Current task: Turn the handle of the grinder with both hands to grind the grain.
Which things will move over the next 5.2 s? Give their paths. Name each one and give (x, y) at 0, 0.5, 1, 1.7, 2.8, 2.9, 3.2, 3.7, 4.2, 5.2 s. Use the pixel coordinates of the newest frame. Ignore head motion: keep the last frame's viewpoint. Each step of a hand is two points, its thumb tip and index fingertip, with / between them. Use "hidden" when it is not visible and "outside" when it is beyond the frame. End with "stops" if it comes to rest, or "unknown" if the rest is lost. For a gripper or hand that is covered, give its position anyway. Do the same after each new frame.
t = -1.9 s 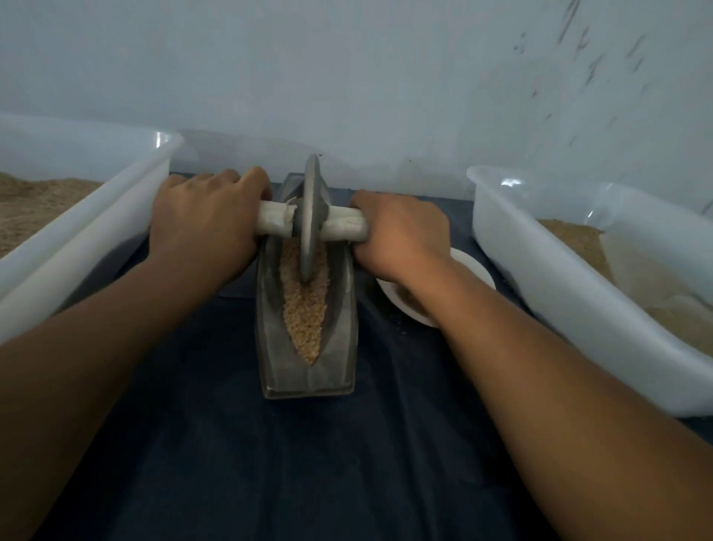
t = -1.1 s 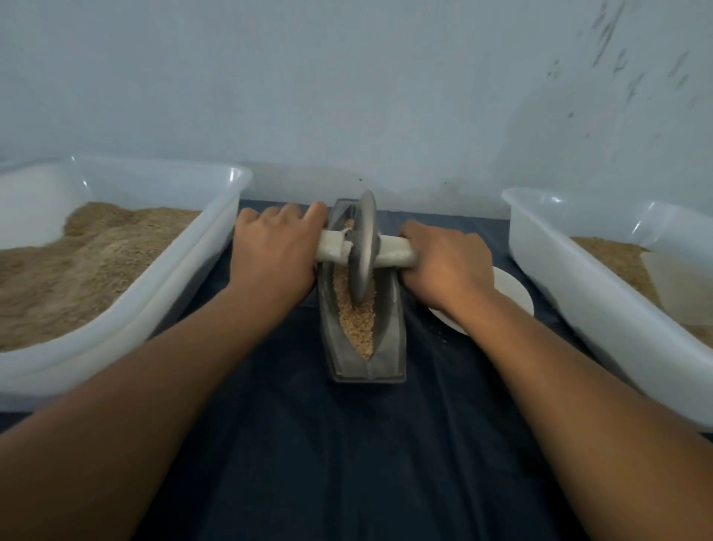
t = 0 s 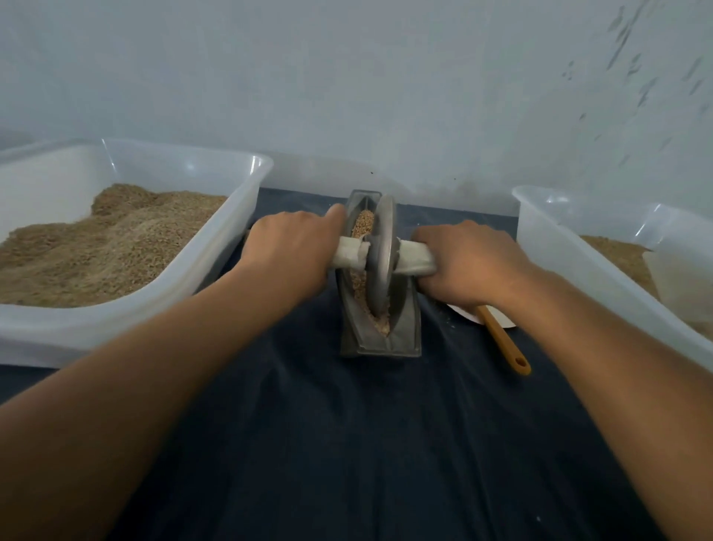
metal grinding wheel with white-wrapped handles: (383, 255) (375, 225) (380, 211) (378, 232) (386, 258) (386, 258) (389, 258) (388, 257) (384, 251) (380, 232)
left hand: (317, 258)/(325, 229) (320, 228)/(332, 193) (327, 204)/(334, 183) (326, 225)/(329, 209) (328, 255)/(334, 229) (328, 255)/(334, 229) (327, 256)/(333, 230) (330, 259)/(333, 227) (329, 252)/(332, 226) (328, 225)/(332, 207)
right hand: (416, 274)/(421, 261) (409, 244)/(403, 228) (407, 244)/(400, 228) (410, 249)/(413, 240) (425, 267)/(439, 255) (428, 268)/(442, 255) (434, 264)/(442, 250) (424, 264)/(437, 254) (423, 259)/(434, 247) (407, 245)/(418, 237)

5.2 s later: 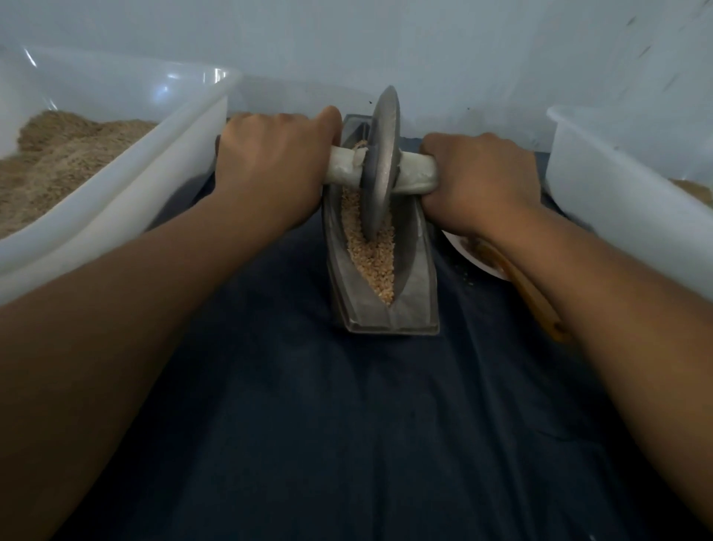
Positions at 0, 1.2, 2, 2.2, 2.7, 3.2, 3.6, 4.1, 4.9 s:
metal grinding wheel with white-wrapped handles: (381, 167) (379, 155) (384, 184) (383, 184) (381, 169) (379, 157) (379, 156) (375, 166) (384, 197)
left hand: (314, 159)/(319, 133) (314, 141)/(320, 122) (314, 185)/(323, 151) (319, 184)/(324, 151) (308, 151)/(316, 138) (320, 147)/(321, 124) (321, 142)/(323, 121) (308, 155)/(317, 133) (319, 197)/(320, 163)
right hand: (415, 184)/(429, 173) (415, 181)/(412, 167) (426, 203)/(434, 187) (427, 202)/(435, 189) (412, 187)/(426, 180) (417, 186)/(420, 177) (416, 180)/(419, 177) (414, 188)/(419, 174) (433, 211)/(447, 189)

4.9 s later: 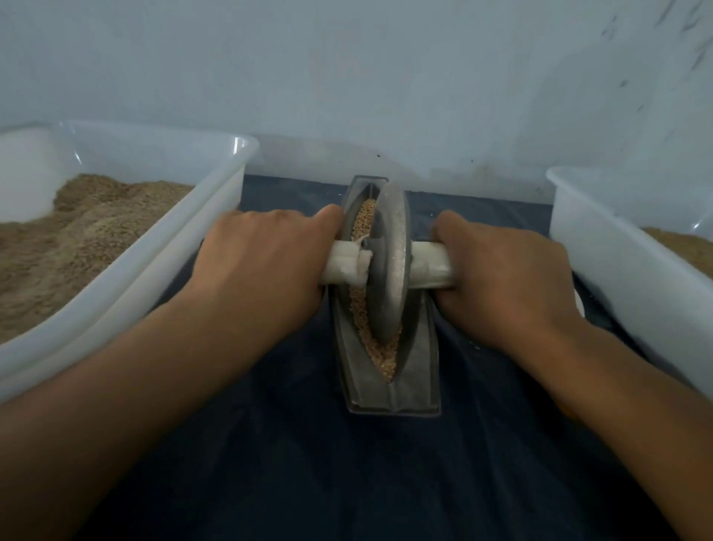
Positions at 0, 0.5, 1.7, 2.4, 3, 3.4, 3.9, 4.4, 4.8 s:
metal grinding wheel with white-wrapped handles: (389, 262) (390, 243) (388, 257) (397, 272) (385, 242) (387, 229) (386, 233) (383, 258) (391, 267)
left hand: (326, 261)/(327, 232) (326, 235)/(331, 210) (333, 276)/(351, 210) (326, 258)/(336, 228) (324, 244)/(336, 197) (315, 215)/(333, 181) (329, 240)/(336, 203) (326, 263)/(326, 232) (324, 261)/(321, 235)
right hand: (437, 274)/(451, 254) (425, 253)/(434, 233) (437, 276)/(448, 252) (450, 287)/(468, 269) (425, 257)/(424, 224) (435, 240)/(436, 214) (419, 245)/(420, 223) (430, 265)/(453, 248) (441, 284)/(451, 272)

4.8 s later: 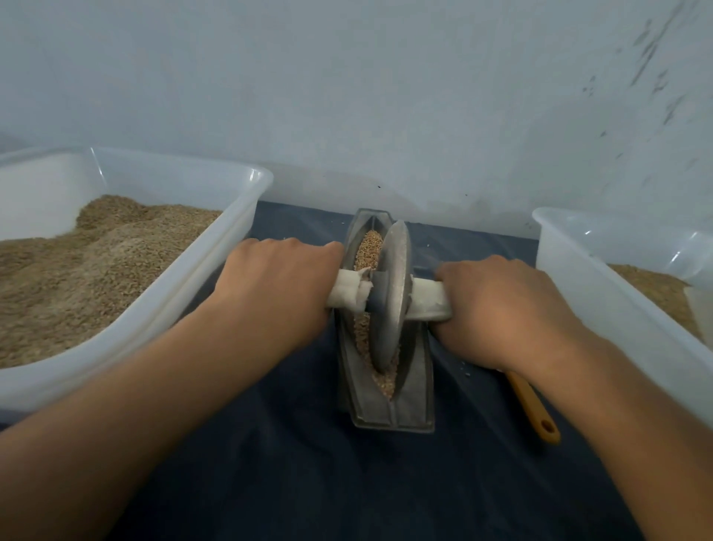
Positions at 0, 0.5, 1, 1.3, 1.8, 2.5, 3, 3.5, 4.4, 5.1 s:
metal grinding wheel with white-wrapped handles: (391, 294) (383, 268) (384, 251) (381, 250) (385, 268) (396, 292) (391, 289) (388, 274) (383, 255) (384, 274)
left hand: (330, 287)/(329, 263) (324, 257)/(329, 238) (330, 242)/(341, 216) (330, 247)/(344, 203) (326, 269)/(339, 223) (315, 284)/(341, 237) (316, 288)/(338, 239) (323, 274)/(337, 233) (333, 246)/(335, 224) (325, 269)/(333, 241)
right hand: (436, 311)/(445, 301) (424, 276)/(427, 258) (421, 284)/(417, 270) (418, 285)/(408, 268) (424, 289)/(423, 279) (435, 307)/(449, 297) (439, 301)/(446, 290) (425, 286)/(432, 277) (421, 295)/(419, 277) (429, 286)/(434, 284)

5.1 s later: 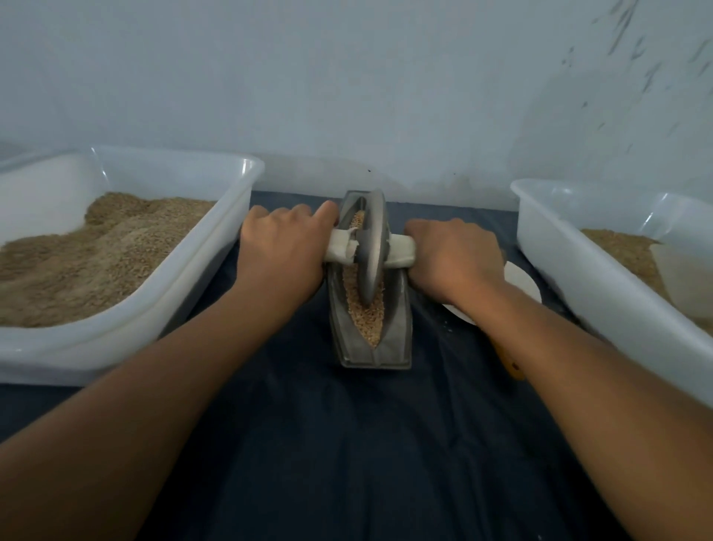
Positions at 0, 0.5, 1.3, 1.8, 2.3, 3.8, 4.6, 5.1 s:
metal grinding wheel with white-wrapped handles: (371, 248) (375, 257) (369, 233) (370, 235) (374, 255) (370, 222) (373, 252) (371, 259)
left hand: (318, 246)/(322, 220) (313, 257)/(322, 227) (323, 233)/(319, 215) (316, 230)/(314, 219) (313, 255)/(317, 234) (326, 216)/(322, 201) (308, 252)/(317, 232) (303, 268)/(311, 242)
right hand: (413, 256)/(417, 253) (424, 262)/(430, 258) (410, 260)/(410, 251) (407, 250)/(406, 245) (420, 259)/(427, 256) (403, 255)/(404, 242) (415, 262)/(418, 258) (421, 268)/(424, 263)

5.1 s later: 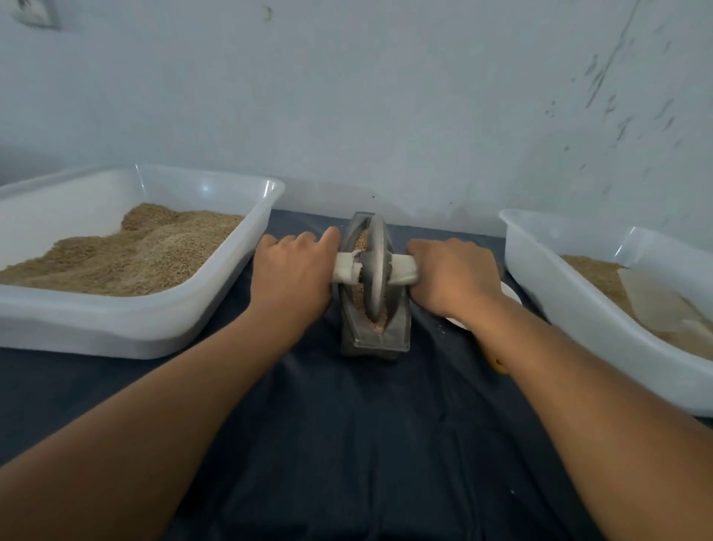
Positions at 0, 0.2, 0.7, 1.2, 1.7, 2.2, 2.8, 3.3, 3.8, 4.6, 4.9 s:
metal grinding wheel with white-wrapped handles: (377, 268) (380, 263) (378, 247) (376, 240) (374, 256) (378, 271) (376, 253) (377, 239) (376, 244) (379, 273) (380, 274)
left hand: (317, 273)/(326, 250) (322, 254)/(330, 240) (326, 235)/(334, 221) (332, 227)/(336, 215) (322, 253)/(331, 237) (327, 267)/(336, 244) (324, 244)/(339, 214) (332, 224)/(344, 206) (329, 232)/(340, 215) (331, 266)/(340, 243) (327, 270)/(339, 243)
right hand: (419, 277)/(422, 273) (417, 280)/(415, 276) (409, 269)/(409, 265) (404, 260)/(404, 255) (409, 265)/(413, 259) (419, 280)/(425, 270) (409, 271)/(406, 263) (403, 274)/(406, 261) (408, 266)/(406, 261) (416, 281)/(423, 268) (417, 283)/(425, 269)

